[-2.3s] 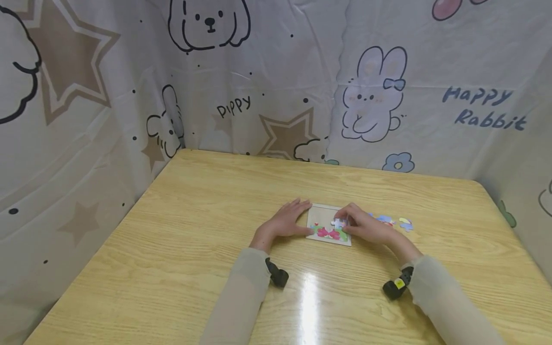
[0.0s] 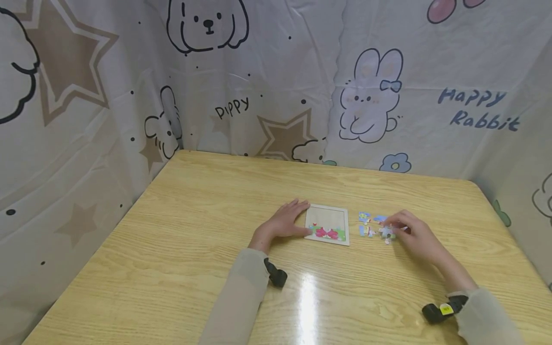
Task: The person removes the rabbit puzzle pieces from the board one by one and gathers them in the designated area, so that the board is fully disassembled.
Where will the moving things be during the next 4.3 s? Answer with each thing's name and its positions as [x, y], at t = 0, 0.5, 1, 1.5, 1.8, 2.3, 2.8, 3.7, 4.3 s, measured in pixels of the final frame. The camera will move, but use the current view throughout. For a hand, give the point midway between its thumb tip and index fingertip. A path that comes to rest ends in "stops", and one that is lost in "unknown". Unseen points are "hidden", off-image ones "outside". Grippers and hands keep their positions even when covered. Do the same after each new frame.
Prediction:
pale blue and white puzzle piece: [386, 232] [402, 236] [405, 239] stops
right hand: [384, 225] [398, 229] [404, 231] [402, 230] [400, 230] [379, 226] [342, 223] [314, 227] [315, 226]

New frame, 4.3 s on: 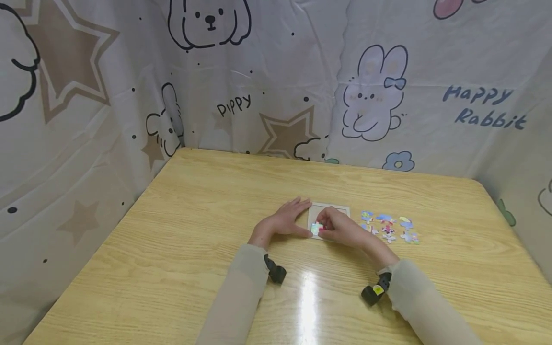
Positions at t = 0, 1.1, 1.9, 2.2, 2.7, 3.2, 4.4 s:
green and pink corner puzzle piece: [317, 228] [323, 229] [352, 239] [361, 242] [369, 247] [370, 248] hidden
right hand: [317, 225] [324, 223] [353, 232] [361, 236] [369, 240] [369, 241] [331, 226]

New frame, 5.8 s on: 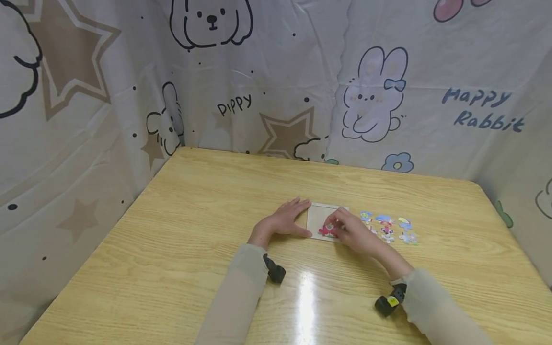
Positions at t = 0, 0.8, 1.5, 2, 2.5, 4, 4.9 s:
red and pink puzzle piece: [329, 231] [356, 236] [378, 245] [388, 250] [390, 251] hidden hidden
right hand: [328, 225] [354, 232] [378, 239] [387, 244] [389, 244] [339, 229] [339, 225]

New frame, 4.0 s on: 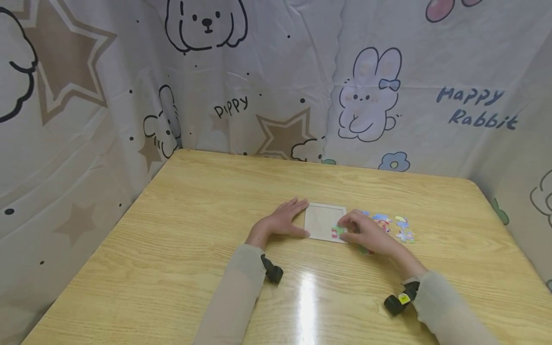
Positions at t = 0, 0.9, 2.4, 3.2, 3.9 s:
green and pink corner puzzle piece: [339, 232] [335, 232] [374, 242] [400, 250] [412, 254]
right hand: [337, 229] [337, 224] [376, 234] [398, 241] [410, 244]

